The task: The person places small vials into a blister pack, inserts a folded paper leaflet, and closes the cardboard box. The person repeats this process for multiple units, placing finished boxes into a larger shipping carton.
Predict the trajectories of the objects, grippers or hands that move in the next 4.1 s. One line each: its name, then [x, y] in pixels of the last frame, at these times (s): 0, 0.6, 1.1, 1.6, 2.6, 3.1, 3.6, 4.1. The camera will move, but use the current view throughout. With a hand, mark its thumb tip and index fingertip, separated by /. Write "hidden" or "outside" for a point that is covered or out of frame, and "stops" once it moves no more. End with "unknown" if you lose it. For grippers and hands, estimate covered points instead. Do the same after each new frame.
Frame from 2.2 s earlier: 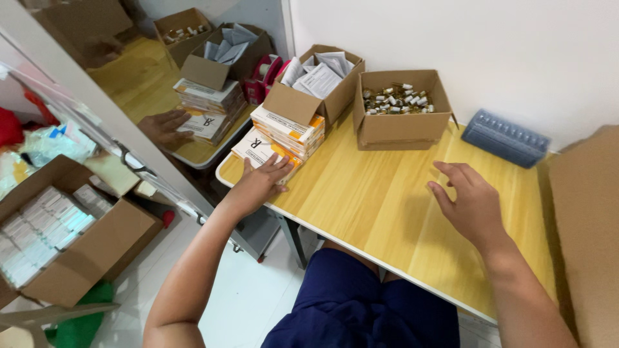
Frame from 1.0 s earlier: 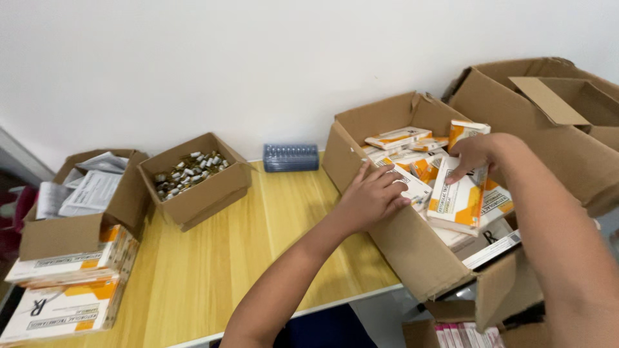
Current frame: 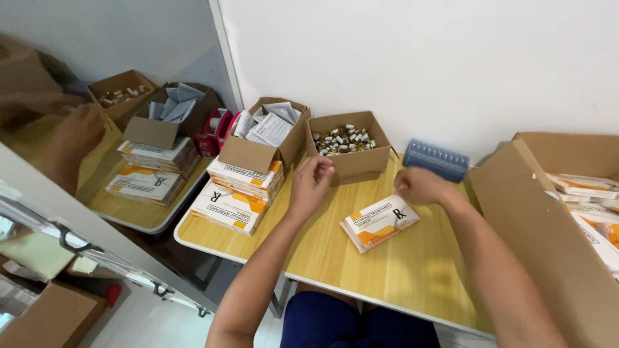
white and orange medicine box: [380, 222] [380, 222] [380, 222] [390, 214] [402, 194] [415, 194] stops
clear plastic blister tray: hidden hidden [416, 151] [436, 131] [331, 226] [363, 224] stops
left hand: [332, 170]/[330, 166] [388, 199]/[386, 186] [401, 199]/[399, 175] [393, 224]/[405, 206] [318, 227]/[309, 211] [317, 134]/[317, 134] [309, 138]/[310, 140] [317, 140]/[317, 141]
right hand: [401, 192]/[400, 189] [406, 163]/[411, 160] [431, 149]/[431, 151] [463, 127]/[459, 132] [366, 200]/[359, 193] [347, 142]/[348, 140] [327, 148]/[322, 141] [338, 122]/[340, 116]

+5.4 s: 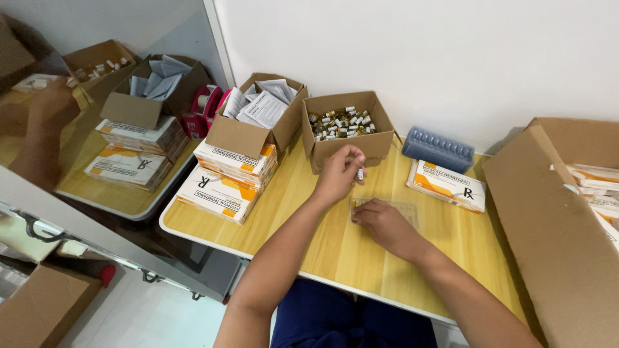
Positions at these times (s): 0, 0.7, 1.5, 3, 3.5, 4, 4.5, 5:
amber vial with white label: [360, 172] [376, 197] [367, 206] hidden [367, 209] stops
amber vial with white label: hidden hidden hidden [393, 177] [375, 204] [370, 210] stops
left hand: [363, 157]/[362, 160] [365, 156]/[359, 156] [331, 132]/[334, 128] [396, 183]/[385, 175] [371, 185]/[371, 182] [361, 196]/[367, 190] [361, 165]/[361, 162] [334, 134]/[335, 132]
right hand: [362, 224]/[354, 218] [379, 204]/[376, 197] [363, 216]/[362, 211] [399, 182]/[398, 176] [377, 202]/[377, 194] [373, 212]/[370, 209] [366, 220]/[367, 207] [367, 221]/[367, 207]

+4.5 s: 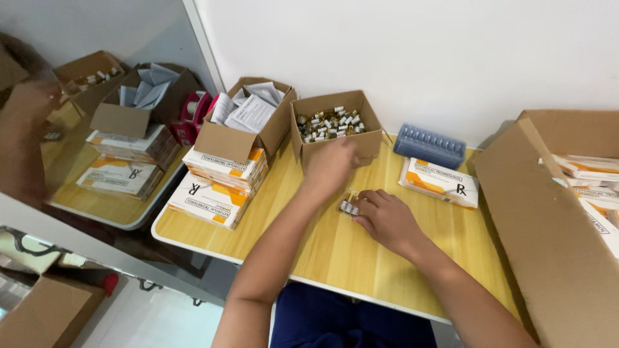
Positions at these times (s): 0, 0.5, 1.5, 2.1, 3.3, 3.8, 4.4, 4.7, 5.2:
amber vial with white label: hidden hidden [390, 171] [363, 207] stops
amber vial with white label: hidden hidden hidden hidden hidden [380, 141] [375, 201] [367, 207] [365, 208]
left hand: [350, 163]/[349, 159] [323, 133]/[324, 130] [381, 171]/[377, 172] [353, 202]/[354, 193] [314, 126]/[315, 126] [380, 144]/[377, 143] [357, 209]/[358, 190] [357, 210]/[358, 191] [329, 131]/[333, 129]
right hand: [356, 217]/[356, 204] [357, 218]/[357, 204] [393, 175]/[391, 168] [363, 203]/[362, 194] [363, 209]/[364, 204] [386, 183]/[390, 168] [378, 193]/[375, 189] [367, 202]/[368, 196] [365, 210]/[367, 207]

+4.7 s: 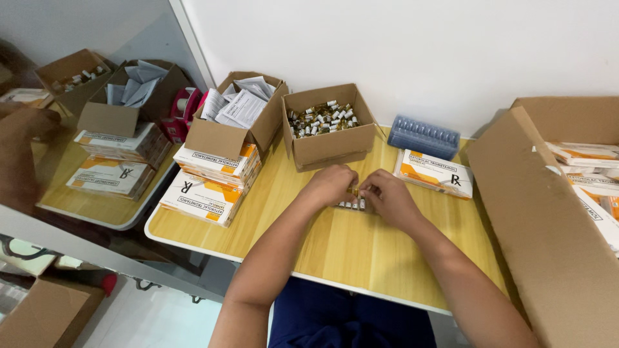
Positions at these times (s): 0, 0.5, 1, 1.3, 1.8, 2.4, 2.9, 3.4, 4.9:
amber vial with white label: hidden hidden hidden [284, 87] [394, 165] [363, 201] [369, 205] stops
left hand: [353, 204]/[353, 185] [322, 125]/[326, 123] [302, 116]/[304, 118] [303, 100]/[303, 104] [384, 168]/[382, 162] [350, 202]/[350, 189] [329, 134]/[330, 130] [298, 106]/[298, 108] [359, 198]/[359, 192]
right hand: [362, 196]/[363, 190] [360, 204]/[362, 201] [361, 199]/[362, 196] [362, 198]/[362, 195] [404, 161]/[403, 157] [364, 195]/[366, 189] [362, 204]/[364, 198] [361, 203]/[361, 196] [378, 200]/[373, 199]

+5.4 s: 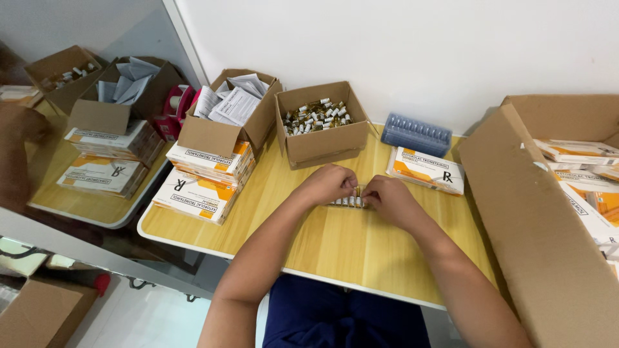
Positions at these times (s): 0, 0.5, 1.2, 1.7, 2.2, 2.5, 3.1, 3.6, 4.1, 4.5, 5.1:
amber vial with white label: hidden hidden [379, 154] [371, 197] stops
amber vial with white label: hidden hidden hidden hidden hidden hidden [367, 143] [381, 194] [374, 199] stops
left hand: [352, 193]/[352, 186] [293, 99]/[296, 100] [376, 157]/[377, 150] [353, 205]/[357, 188] [360, 172]/[359, 163] [300, 105]/[300, 108] [369, 147]/[369, 141] [372, 178]/[372, 160] [296, 116]/[298, 114] [299, 119]/[300, 118] [327, 104]/[334, 97]
right hand: [366, 201]/[366, 197] [359, 190]/[359, 184] [391, 159]/[385, 154] [370, 190]/[368, 184] [368, 199]/[368, 194] [364, 190]/[364, 184] [385, 162]/[381, 155] [376, 182]/[375, 179] [374, 200]/[372, 195] [374, 189]/[374, 186] [382, 166]/[383, 157]

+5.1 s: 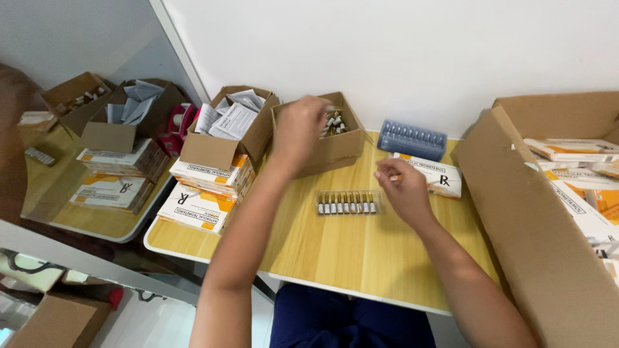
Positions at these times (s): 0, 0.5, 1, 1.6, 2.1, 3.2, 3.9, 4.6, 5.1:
clear plastic blister tray: [349, 203] [349, 203] [349, 203] [349, 203] [349, 203] [349, 203] [355, 197] [361, 191] [345, 200]
amber vial with white label: [327, 206] [327, 206] [327, 206] [327, 206] [327, 206] [327, 206] [333, 196] [339, 186] [324, 198]
amber vial with white label: [334, 206] [334, 206] [334, 206] [334, 206] [334, 206] [334, 206] [339, 196] [345, 187] [331, 198]
amber vial with white label: [339, 206] [339, 206] [339, 206] [339, 206] [339, 206] [339, 206] [346, 197] [351, 189] [338, 200]
amber vial with white label: [346, 206] [346, 206] [346, 206] [346, 206] [346, 206] [346, 206] [352, 198] [358, 191] [345, 201]
amber vial with white label: [353, 206] [353, 206] [353, 206] [353, 206] [353, 206] [353, 206] [359, 199] [365, 192] [352, 202]
amber vial with white label: [359, 206] [359, 206] [359, 206] [359, 206] [359, 206] hidden hidden [371, 194] [360, 203]
amber vial with white label: [366, 205] [366, 205] [366, 205] [366, 205] [366, 205] hidden hidden [377, 196] [367, 205]
amber vial with white label: [372, 205] [372, 205] [372, 205] [372, 205] [372, 205] hidden hidden [383, 198] [372, 207]
amber vial with white label: [327, 109] [381, 185] [375, 202] [376, 205] [376, 205] hidden hidden hidden hidden
folded paper leaflet: hidden hidden hidden hidden [231, 117] [360, 182] [365, 213] [316, 187] [325, 199]
left hand: [319, 116]/[326, 109] [378, 194]/[378, 174] [361, 218]/[363, 190] [335, 164]/[331, 151] [226, 127]/[221, 123] [333, 164]/[341, 164] [349, 231]/[363, 188] [304, 185]/[306, 170] [316, 190]/[321, 174]
right hand: [376, 173]/[377, 165] [384, 179]/[383, 178] [374, 201]/[374, 196] [373, 196]/[375, 190] [365, 198]/[368, 191] [375, 180]/[377, 164] [355, 207]/[350, 205] [364, 206]/[365, 186] [354, 216]/[354, 194]

